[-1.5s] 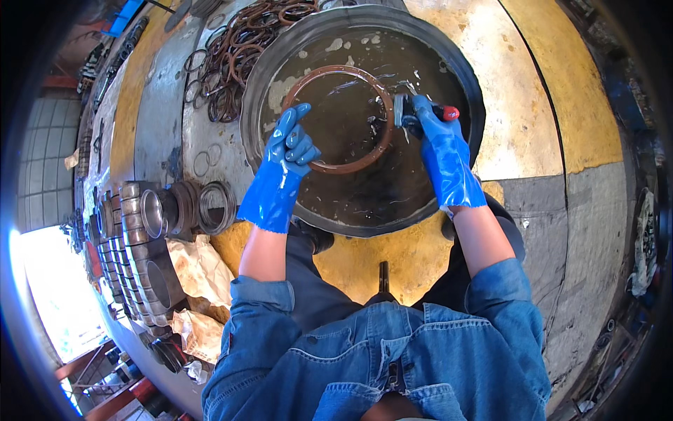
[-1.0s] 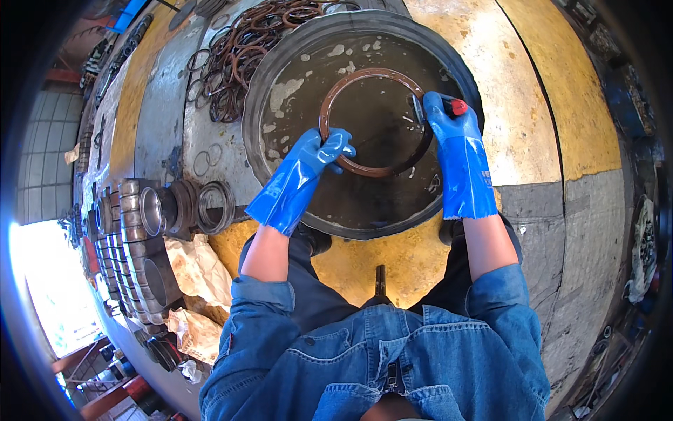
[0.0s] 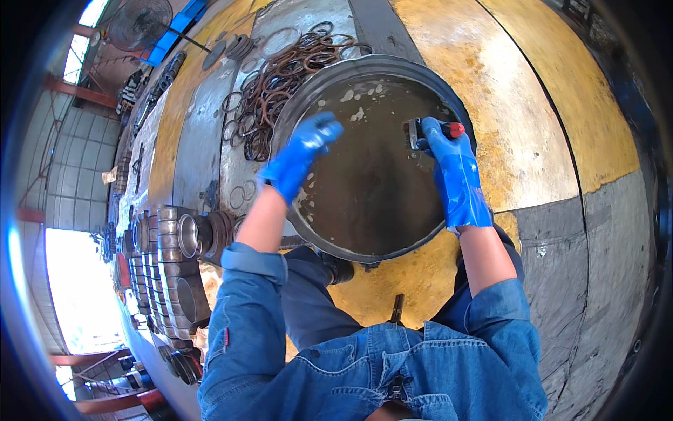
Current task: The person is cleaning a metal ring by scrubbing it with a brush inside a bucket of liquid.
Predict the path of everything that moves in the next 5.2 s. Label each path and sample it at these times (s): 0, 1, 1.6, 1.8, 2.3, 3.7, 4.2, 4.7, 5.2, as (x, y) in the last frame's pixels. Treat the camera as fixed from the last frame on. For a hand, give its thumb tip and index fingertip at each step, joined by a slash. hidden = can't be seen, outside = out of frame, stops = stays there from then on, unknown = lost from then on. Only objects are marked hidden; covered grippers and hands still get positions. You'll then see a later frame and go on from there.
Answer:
black paintbrush with red tip: (431, 133) (411, 138) (411, 142) (385, 151) (385, 158) (350, 205) (377, 223) (375, 186) (414, 165)
dark metal ring: hidden hidden (356, 195) (348, 176) (359, 191) (342, 197) (347, 187) (334, 167) (350, 185)
left hand: (326, 128)/(324, 118) (355, 194)/(354, 185) (340, 189)/(338, 184) (330, 178)/(330, 175) (341, 196)/(339, 188) (331, 179)/(345, 188) (326, 175)/(332, 178) (312, 168)/(316, 168) (328, 175)/(333, 178)
right hand: (420, 120)/(420, 128) (407, 125)/(404, 137) (406, 132)/(404, 148) (377, 146)/(370, 151) (370, 153)/(366, 163) (343, 205)/(338, 198) (379, 221)/(377, 211) (364, 185)/(361, 186) (410, 154)/(408, 154)

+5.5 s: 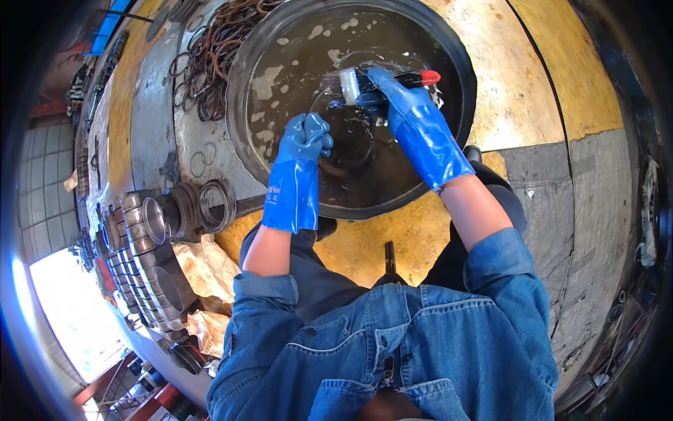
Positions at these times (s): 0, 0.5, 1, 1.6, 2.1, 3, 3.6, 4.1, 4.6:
black paintbrush with red tip: (379, 84) (381, 121) (362, 121) (370, 125) (369, 114) (377, 125) (372, 125) (353, 113) (351, 140)
dark metal ring: (343, 128) (318, 118) (337, 127) (336, 120) (342, 119) (331, 93) (348, 122) (317, 123) (327, 110)
left hand: (319, 119)/(323, 126) (297, 118)/(302, 124) (319, 123)/(318, 121) (318, 121)/(316, 121) (324, 122)/(322, 119) (295, 109)/(297, 108) (344, 130)/(339, 122) (299, 103)/(306, 107) (302, 105)/(310, 106)
right hand: (375, 75)/(371, 75) (373, 117)/(370, 128) (365, 123)/(354, 107) (360, 130)/(364, 130) (366, 111)/(364, 105) (360, 108)/(359, 116) (372, 118)/(375, 111) (350, 112)/(344, 106) (342, 131)/(341, 138)

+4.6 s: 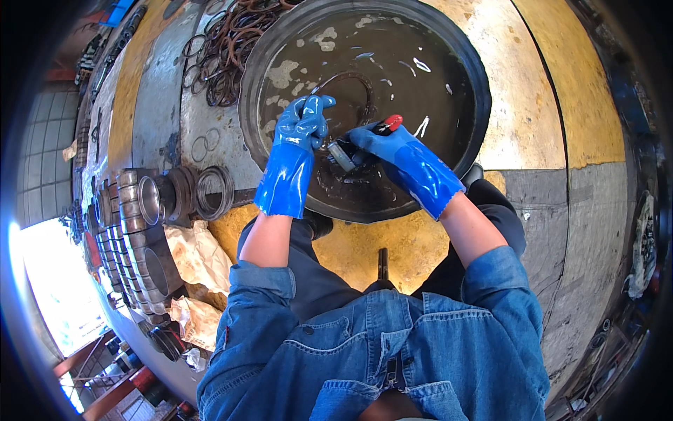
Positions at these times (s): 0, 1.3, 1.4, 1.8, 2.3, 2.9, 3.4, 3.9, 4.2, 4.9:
black paintbrush with red tip: (362, 143) (367, 130) (369, 124) (369, 128) (406, 108) (348, 160) (390, 106) (406, 102) (353, 122) (388, 105)
dark metal ring: (342, 111) (351, 112) (355, 111) (349, 119) (373, 144) (344, 150) (348, 129) (359, 128) stops
left hand: (318, 102)/(325, 104) (322, 105)/(334, 103) (324, 106)/(334, 104) (328, 104)/(337, 107) (358, 143)/(366, 132) (343, 136)/(334, 125) (329, 120)/(334, 112) (340, 125)/(341, 110) (336, 124)/(338, 108) (339, 120)/(343, 119)
right hand: (355, 133)/(351, 139) (359, 118)/(353, 125) (358, 113)/(353, 121) (371, 131)/(371, 117) (396, 104)/(399, 100) (344, 166)/(345, 160) (371, 107)/(366, 104) (387, 91)/(383, 89) (348, 121)/(344, 105) (383, 101)/(377, 95)

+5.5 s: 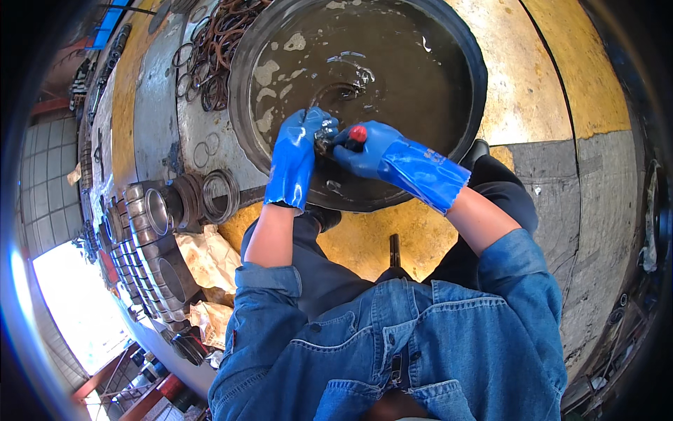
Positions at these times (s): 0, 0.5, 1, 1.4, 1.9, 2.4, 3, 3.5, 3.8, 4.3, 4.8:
black paintbrush with red tip: (342, 140) (376, 99) (367, 110) (393, 88) (383, 87) (366, 99) (361, 127) (371, 118) (378, 113) (395, 78) (384, 84)
dark metal ring: (336, 118) (324, 103) (319, 109) (324, 119) (324, 109) (324, 108) (332, 103) (323, 81) (343, 109) (328, 119) (329, 108)
left hand: (318, 111)/(328, 117) (295, 99)/(305, 100) (289, 99)/(299, 101) (296, 104)/(304, 107) (299, 98)/(308, 102) (306, 99)/(314, 104) (313, 99)/(321, 106) (273, 92)/(291, 88) (337, 109)/(317, 79) (299, 98)/(306, 98) (296, 97)/(309, 93)
right hand: (341, 152)/(343, 150) (365, 100)/(365, 93) (363, 108)/(359, 97) (378, 91)/(377, 86) (370, 92)/(372, 92) (356, 107)/(353, 105) (351, 125)/(351, 129) (362, 97)/(361, 108) (376, 113)/(380, 107) (379, 73)/(380, 76) (375, 81)/(378, 83)

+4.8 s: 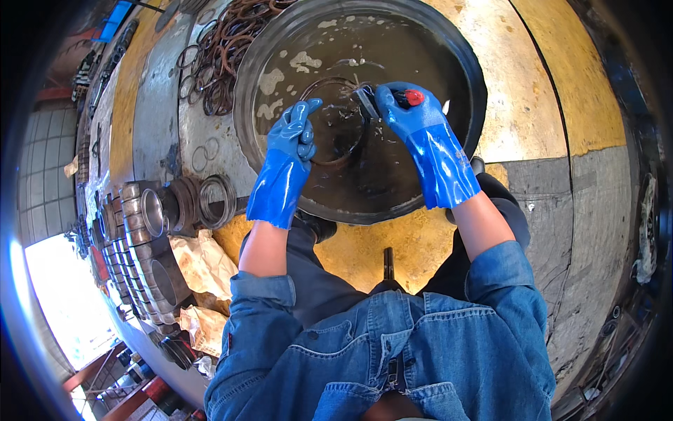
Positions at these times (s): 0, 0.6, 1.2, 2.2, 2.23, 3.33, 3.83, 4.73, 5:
black paintbrush with red tip: (387, 100) (375, 112) (358, 141) (382, 114) (382, 121) (384, 114) (384, 109) (387, 124) (410, 93)
dark metal ring: (332, 121) (329, 115) (339, 115) (323, 112) (323, 110) (326, 118) (334, 117) (321, 106) (347, 115)
left hand: (301, 109)/(313, 105) (312, 107)/(317, 104) (319, 112)/(326, 110) (297, 112)/(310, 102) (297, 111)/(309, 101) (310, 111)/(316, 105) (302, 107)/(325, 108) (338, 139)/(335, 139) (359, 154)/(355, 153)
right hand: (378, 97)/(380, 99) (364, 117)/(365, 120) (353, 129)/(349, 136) (370, 117)/(376, 125) (368, 122)/(374, 131) (382, 112)/(380, 106) (371, 110)/(371, 112) (378, 125)/(373, 112) (392, 94)/(393, 86)

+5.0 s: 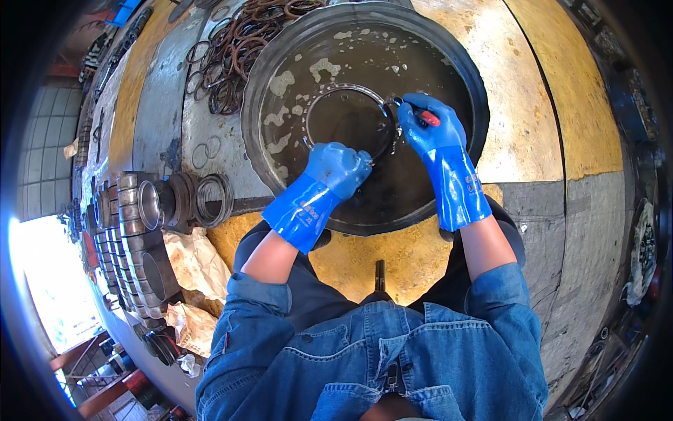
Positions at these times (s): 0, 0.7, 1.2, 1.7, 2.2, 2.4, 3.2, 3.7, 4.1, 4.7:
black paintbrush with red tip: (414, 112) (451, 90) (453, 92) (450, 94) (447, 98) (448, 97) (420, 128) (372, 135) (410, 119) (409, 117)
dark metal ring: (349, 126) (326, 67) (342, 19) outside stops
left hand: (360, 166)/(355, 165) (342, 101)/(340, 98) (341, 117)/(332, 101) (350, 150)/(347, 134) (357, 147)/(357, 143) (368, 140)/(366, 137) (349, 162)/(351, 148) (332, 147)/(333, 135) (340, 147)/(336, 141) (353, 155)/(349, 147)
right hand: (398, 111)/(399, 103) (443, 72)/(436, 68) (451, 85)/(443, 82) (451, 91)/(443, 89) (451, 95)/(443, 93) (458, 104)/(450, 102) (417, 123)/(413, 127) (363, 136)/(353, 124) (393, 118)/(386, 116) (390, 113)/(385, 111)

